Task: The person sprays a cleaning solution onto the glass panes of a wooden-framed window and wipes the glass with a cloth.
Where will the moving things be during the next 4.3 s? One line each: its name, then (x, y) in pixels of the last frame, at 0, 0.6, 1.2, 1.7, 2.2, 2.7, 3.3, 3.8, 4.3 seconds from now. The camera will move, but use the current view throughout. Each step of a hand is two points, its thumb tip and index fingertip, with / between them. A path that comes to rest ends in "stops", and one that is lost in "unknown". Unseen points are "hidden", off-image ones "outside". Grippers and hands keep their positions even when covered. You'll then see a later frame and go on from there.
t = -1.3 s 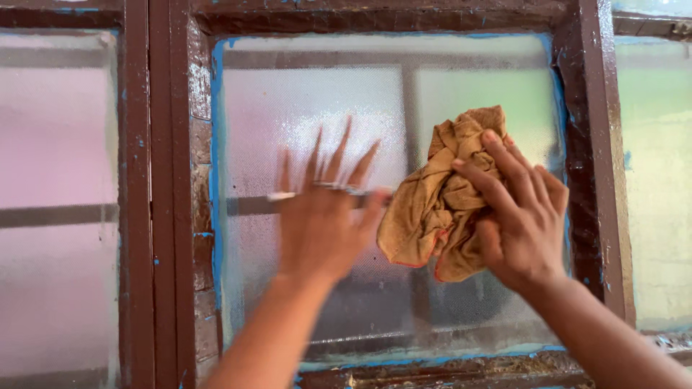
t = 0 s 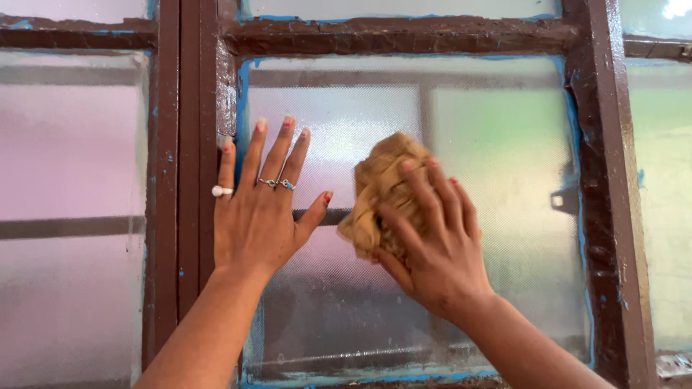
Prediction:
tan cleaning cloth: (398, 199) (395, 180) (449, 169) (428, 191) (453, 177) (407, 230) (436, 207) (379, 248) (377, 230)
left hand: (327, 197)/(305, 133) (324, 198)/(302, 135) (315, 193)/(296, 141) (299, 189)/(293, 143) (298, 189)/(293, 144) (296, 187)/(291, 144) (293, 186)/(289, 144) stops
right hand: (388, 244)/(401, 189) (385, 235)/(390, 188) (431, 214)/(444, 171) (431, 231)/(425, 193) (445, 225)/(452, 193) (416, 270)/(402, 244) (445, 253)/(427, 209) (396, 291)/(378, 263) (383, 281)/(370, 248)

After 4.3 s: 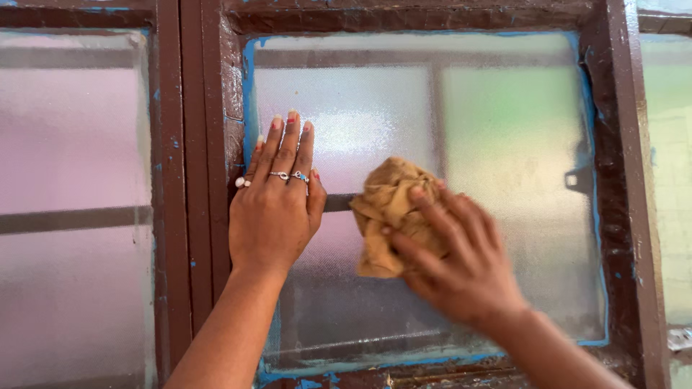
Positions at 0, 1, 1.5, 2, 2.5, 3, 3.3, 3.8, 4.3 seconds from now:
tan cleaning cloth: (399, 217) (400, 226) (413, 219) (423, 224) (435, 224) (474, 200) (521, 157) (482, 151) (445, 186)
left hand: (311, 170)/(308, 125) (309, 172)/(304, 127) (309, 176)/(307, 130) (311, 174)/(307, 130) (308, 174)/(306, 130) (305, 171)/(304, 127) (304, 170)/(302, 127) (303, 173)/(299, 128) (315, 228)/(309, 171)
right hand: (406, 269)/(394, 236) (421, 261)/(412, 219) (419, 263)/(419, 218) (427, 261)/(415, 238) (431, 276)/(429, 237) (464, 244)/(472, 216) (501, 202)/(519, 167) (474, 196)/(482, 161) (441, 236)/(444, 195)

